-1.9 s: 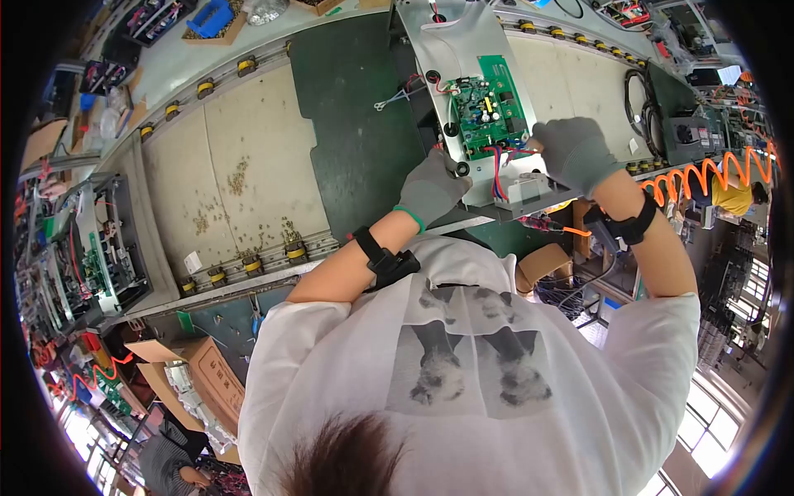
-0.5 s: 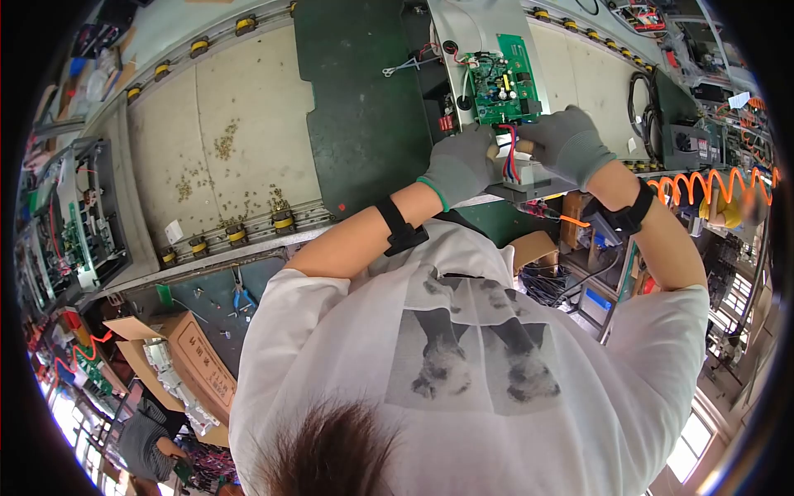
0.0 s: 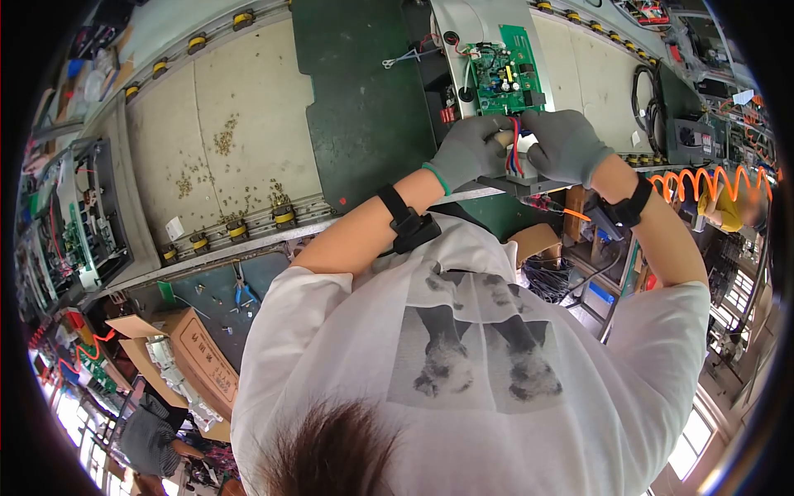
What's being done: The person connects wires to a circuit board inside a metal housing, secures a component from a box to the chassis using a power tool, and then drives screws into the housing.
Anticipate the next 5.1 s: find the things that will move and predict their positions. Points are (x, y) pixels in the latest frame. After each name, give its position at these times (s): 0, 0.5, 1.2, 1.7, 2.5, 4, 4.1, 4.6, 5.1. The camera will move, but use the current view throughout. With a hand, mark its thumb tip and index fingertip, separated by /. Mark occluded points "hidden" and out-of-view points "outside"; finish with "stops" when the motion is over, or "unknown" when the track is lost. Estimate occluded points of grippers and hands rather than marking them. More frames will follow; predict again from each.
red and blue wires: (515, 130) (514, 130) (514, 131) (513, 139) (508, 144) (509, 147) (509, 147) (500, 137) (492, 145)
left hand: (506, 141)/(507, 130) (511, 128)/(513, 130) (475, 152)/(458, 134) (474, 138)/(473, 132) (459, 142)/(467, 134) (462, 139)/(468, 137) (463, 139)/(470, 135) (452, 136)/(457, 131) (435, 138)/(443, 131)
right hand: (532, 144)/(534, 129) (536, 147)/(538, 135) (549, 148)/(550, 138) (537, 159)/(533, 146) (549, 137)/(540, 128) (549, 166)/(544, 154) (551, 166)/(545, 153) (538, 140)/(528, 128) (558, 159)/(550, 129)

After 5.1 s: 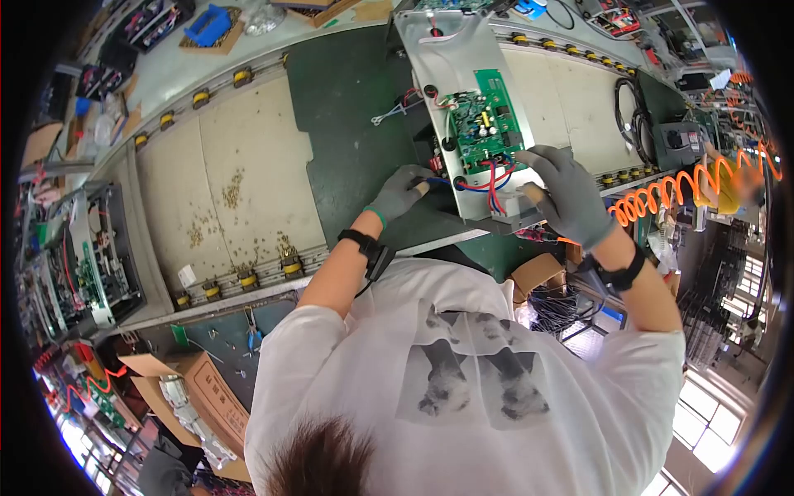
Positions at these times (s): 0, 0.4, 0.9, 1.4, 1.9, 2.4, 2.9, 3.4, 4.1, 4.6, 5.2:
metal housing with circuit boards: (475, 117) (473, 113) (510, 124) (463, 131) (409, 114) (438, 103) (507, 102) (523, 105) (511, 101) (511, 99) (483, 111)
cardboard box of brass screws: hidden hidden hidden hidden hidden hidden (364, 173) (351, 181) (285, 201) stops
dark green conveyor pallet: (387, 134) (387, 134) (387, 134) (387, 134) (387, 134) (393, 135) (450, 124) (455, 124) (445, 119) (445, 119) (436, 123)
red and blue wires: (478, 187) (531, 108) stops
left hand: (426, 187)/(432, 179) (430, 102)/(429, 115) (413, 98)/(417, 110) (439, 92)/(444, 99) (274, 113)/(251, 107) (353, 101)/(327, 85) (338, 168)/(333, 162) (327, 201)/(316, 196) (283, 147)/(271, 145) (269, 162)/(264, 164) (290, 209)/(288, 203)
right hand: (534, 194)/(523, 167) (523, 264)/(524, 236) (539, 250)/(558, 222) (575, 106)/(574, 106) (522, 81)/(523, 73) (456, 171)/(462, 132) (514, 129)/(523, 105) (490, 111)/(503, 102) (479, 120)/(504, 115) (483, 121)/(498, 112) (432, 150)/(446, 139)

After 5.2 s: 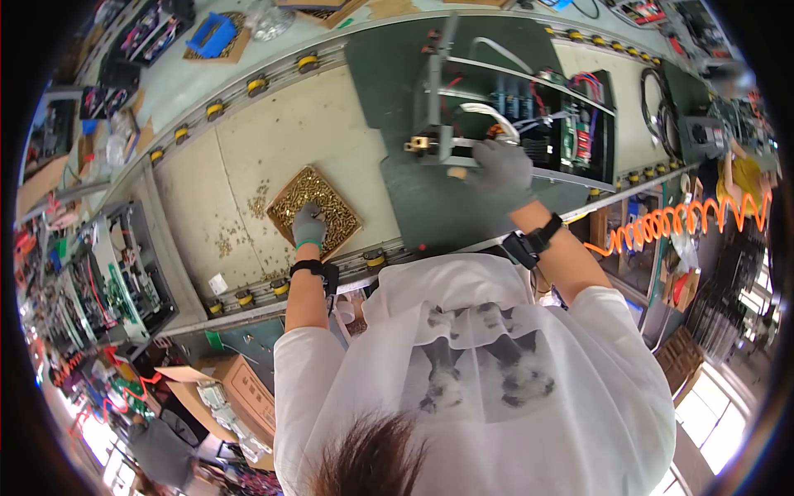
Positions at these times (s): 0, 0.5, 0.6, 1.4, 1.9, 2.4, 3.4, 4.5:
metal housing with circuit boards: (515, 122) (485, 155) (476, 153) stops
red pneumatic screwdriver: (562, 236) (562, 236) (562, 236) (563, 235) (612, 250) (682, 251) (681, 260) (676, 231)
dark green conveyor pallet: (465, 130) (439, 141) stops
left hand: (319, 217)/(316, 210) (292, 213)/(290, 209) (291, 213)/(286, 208) (271, 227)/(271, 222) (447, 217)/(436, 198) (581, 227)/(581, 217) (574, 207)/(574, 205) (546, 146)/(529, 145)
right hand: (464, 171)/(479, 159) (449, 234)/(462, 222) (464, 239)/(470, 226) (549, 232)/(556, 227) (607, 245)/(613, 239) (690, 242)/(692, 227) (677, 250)/(680, 228) (676, 222)/(677, 208)

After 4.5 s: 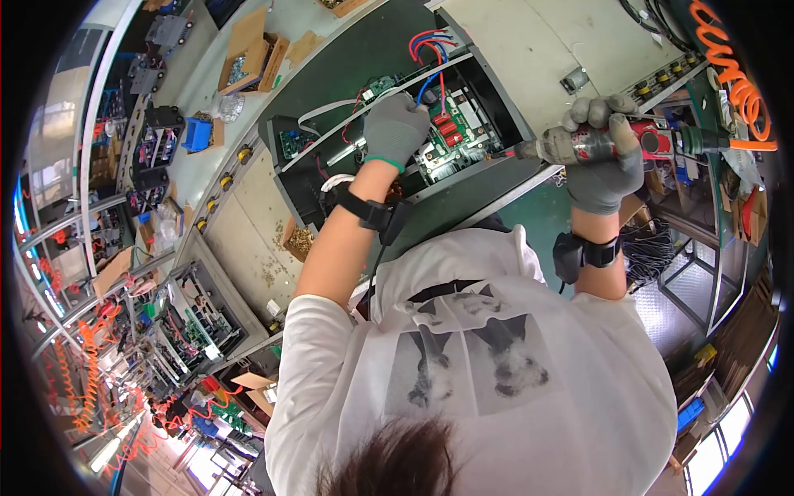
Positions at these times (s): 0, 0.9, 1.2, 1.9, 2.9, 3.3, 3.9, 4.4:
red pneumatic screwdriver: (608, 143) (586, 125) (532, 92) (485, 105) (470, 103) (461, 100) (463, 104) (468, 114)
red and blue wires: (434, 81) (436, 82) (434, 80) (427, 80) (424, 84) (423, 87) (422, 84) (416, 90)
left hand: (434, 112)/(420, 120) (422, 112)/(407, 117) (413, 113)/(402, 118) (414, 109)/(406, 114) (422, 117)/(418, 116) (414, 136)/(415, 130) (421, 106)/(407, 113) (420, 104)/(404, 112)
right hand: (621, 126)/(615, 102) (585, 102)/(579, 83) (513, 74)/(506, 60) (435, 111)/(434, 86) (421, 112)/(416, 98) (415, 110)/(412, 95) (418, 114)/(414, 95) (417, 122)/(414, 105)

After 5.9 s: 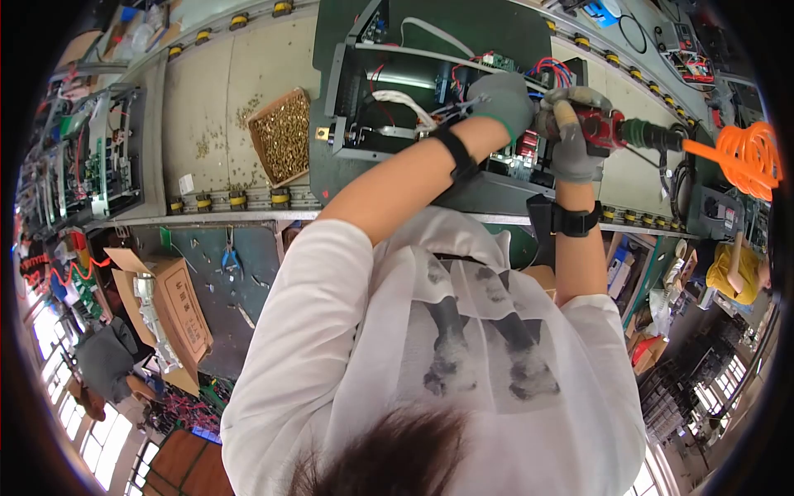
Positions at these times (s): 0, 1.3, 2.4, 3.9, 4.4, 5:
red pneumatic screwdriver: (595, 128) (649, 229) (656, 210) (641, 182) (624, 160) (619, 145)
red and blue wires: (541, 93) (565, 105) (573, 108) (563, 105) (555, 102) (552, 101)
left hand: (525, 100)/(513, 95) (552, 160)/(555, 168) (553, 114)/(559, 126) (541, 152)/(539, 124) (532, 150)/(531, 129) (534, 151)/(532, 135)
right hand: (558, 103)/(572, 94) (665, 231)/(673, 211) (679, 213)/(680, 202) (629, 152)/(640, 151) (594, 134)/(605, 126) (587, 119)/(604, 114)

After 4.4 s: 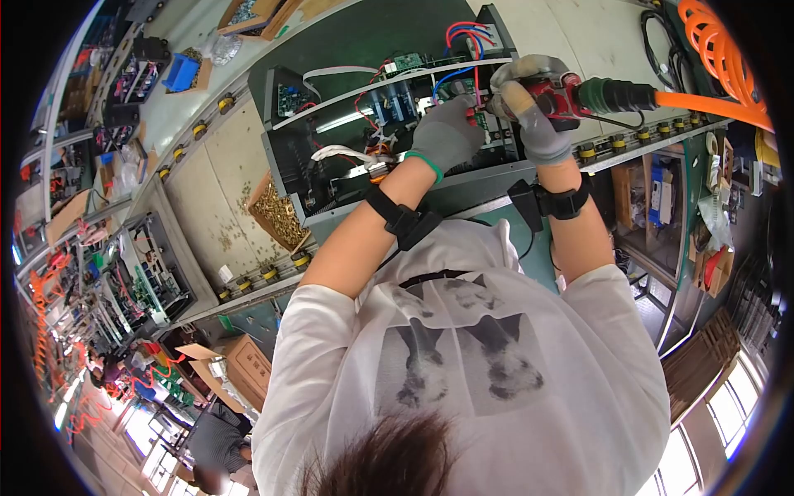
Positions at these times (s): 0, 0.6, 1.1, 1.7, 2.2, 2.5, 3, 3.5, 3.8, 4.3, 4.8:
red pneumatic screwdriver: (556, 98) (538, 85) (549, 152) (539, 184) (574, 172) (578, 172) (578, 171) (586, 166) (537, 143) (530, 137) (529, 142)
left hand: (475, 131)/(470, 109) (473, 133)/(470, 116) (405, 146)/(425, 147) (402, 155)/(424, 163) (388, 149)/(365, 137) (374, 132)/(363, 132) (380, 159)/(371, 151) (381, 122)/(380, 117) (378, 131)/(380, 122) (377, 166)/(375, 160) (392, 158)/(386, 156)
right hand: (503, 90)/(512, 73) (487, 79)/(502, 62) (566, 147)/(564, 99) (573, 181)/(565, 136) (606, 161)/(602, 129) (603, 160)/(602, 131) (596, 153)/(598, 131) (598, 148)/(596, 125) (550, 118)/(538, 111) (535, 118)/(522, 112) (537, 122)/(524, 114)

